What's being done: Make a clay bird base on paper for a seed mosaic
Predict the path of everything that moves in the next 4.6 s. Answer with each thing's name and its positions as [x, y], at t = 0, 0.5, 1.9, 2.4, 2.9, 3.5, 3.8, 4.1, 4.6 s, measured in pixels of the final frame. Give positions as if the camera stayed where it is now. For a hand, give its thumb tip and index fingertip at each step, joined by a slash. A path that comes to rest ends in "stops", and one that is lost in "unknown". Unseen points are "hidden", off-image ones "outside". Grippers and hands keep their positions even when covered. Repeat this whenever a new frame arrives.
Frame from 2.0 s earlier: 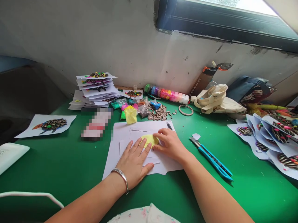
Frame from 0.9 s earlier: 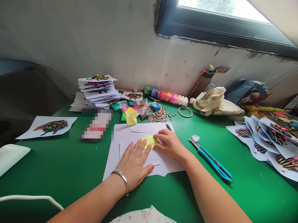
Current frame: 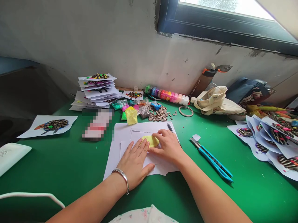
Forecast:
right hand: [148, 147]/[152, 139] [151, 146]/[152, 138] [155, 143]/[153, 138] [155, 141]/[153, 138] [156, 142]/[154, 138] [159, 139]/[154, 136] [161, 144]/[152, 144] [161, 149]/[151, 145] [159, 151]/[152, 146]

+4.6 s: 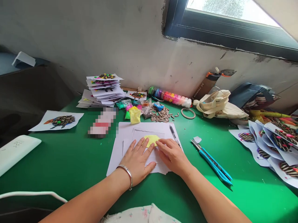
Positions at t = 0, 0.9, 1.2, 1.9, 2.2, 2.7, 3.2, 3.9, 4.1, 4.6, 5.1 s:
right hand: [161, 151]/[154, 145] [162, 147]/[157, 144] [163, 146]/[157, 142] [162, 146]/[157, 141] [161, 147]/[157, 141] [160, 148]/[156, 142] [156, 153]/[152, 148] [154, 158]/[150, 149] [154, 158]/[150, 148] [154, 156]/[150, 147] [156, 154]/[152, 147]

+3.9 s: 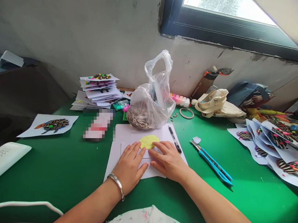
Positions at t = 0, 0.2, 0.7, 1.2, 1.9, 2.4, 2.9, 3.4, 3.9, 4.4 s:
left hand: [145, 163]/[146, 149] [145, 163]/[147, 149] [145, 163]/[147, 149] [145, 163]/[147, 149] [145, 163]/[147, 150] [146, 165]/[148, 148] [145, 162]/[149, 155] [145, 161]/[150, 158] [147, 165]/[151, 155] [147, 165]/[151, 155]
right hand: [153, 161]/[149, 152] [153, 161]/[148, 151] [154, 159]/[149, 150] [155, 157]/[151, 150] [158, 154]/[154, 148] [156, 152]/[153, 142] [151, 150]/[148, 139] [156, 149]/[153, 137] [158, 163]/[154, 149] [159, 160]/[157, 147]

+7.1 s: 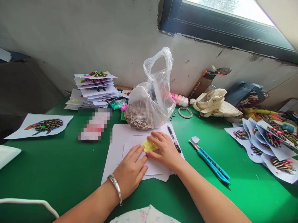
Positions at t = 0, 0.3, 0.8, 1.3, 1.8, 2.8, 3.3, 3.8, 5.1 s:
translucent plastic bag: [150, 99] [150, 99] [150, 99] [150, 99] [150, 99] [150, 99] [150, 99] [149, 96] [163, 97]
left hand: [144, 165]/[149, 156] [144, 165]/[148, 156] [144, 164]/[148, 156] [144, 163]/[147, 157] [144, 163]/[147, 158] [146, 164]/[149, 150] [145, 163]/[149, 150] [132, 133]/[129, 125] [143, 72]/[143, 81]
right hand: [148, 151]/[147, 139] [147, 150]/[147, 138] [146, 148]/[147, 138] [145, 147]/[147, 135] [147, 148]/[148, 135] [153, 148]/[150, 137] [158, 138]/[159, 129] [161, 107]/[159, 113] [168, 107]/[162, 104]

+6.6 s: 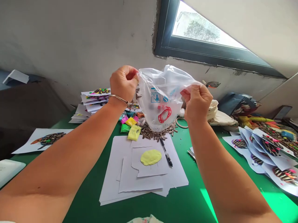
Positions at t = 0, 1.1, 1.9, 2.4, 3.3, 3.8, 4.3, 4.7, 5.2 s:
translucent plastic bag: [162, 98] [163, 98] [156, 88] [153, 112] [149, 129] [137, 131] [144, 140] [144, 142] [136, 135]
left hand: [139, 77]/[140, 77] [164, 99]/[157, 78] [141, 83]/[141, 78] [152, 114]/[152, 114] [145, 126]/[144, 119] [140, 133]/[137, 128] [145, 145]/[146, 132] [146, 142]/[148, 135] [123, 129]/[137, 125]
right hand: [198, 84]/[192, 89] [179, 85]/[173, 90] [164, 105]/[169, 86] [156, 115]/[152, 113] [156, 131]/[154, 135] [135, 154]/[136, 133] [149, 147]/[144, 135] [155, 144]/[147, 138] [124, 164]/[129, 137]

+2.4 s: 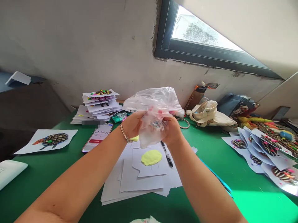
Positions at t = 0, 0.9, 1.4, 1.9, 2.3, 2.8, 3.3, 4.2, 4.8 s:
translucent plastic bag: [154, 113] [150, 129] [138, 131] [145, 140] [145, 142] [137, 135] [148, 140] hidden hidden
left hand: [152, 115]/[153, 115] [146, 126]/[145, 120] [141, 133]/[138, 128] [146, 145]/[147, 132] [147, 142]/[149, 135] [125, 129]/[138, 125] [133, 133]/[149, 132] [137, 140]/[142, 134] [134, 133]/[140, 131]
right hand: [157, 115]/[152, 113] [156, 131]/[155, 135] [136, 154]/[137, 133] [150, 147]/[145, 135] [155, 144]/[148, 138] [125, 163]/[130, 136] [149, 134]/[148, 143] [121, 151]/[118, 134] [128, 146]/[124, 133]

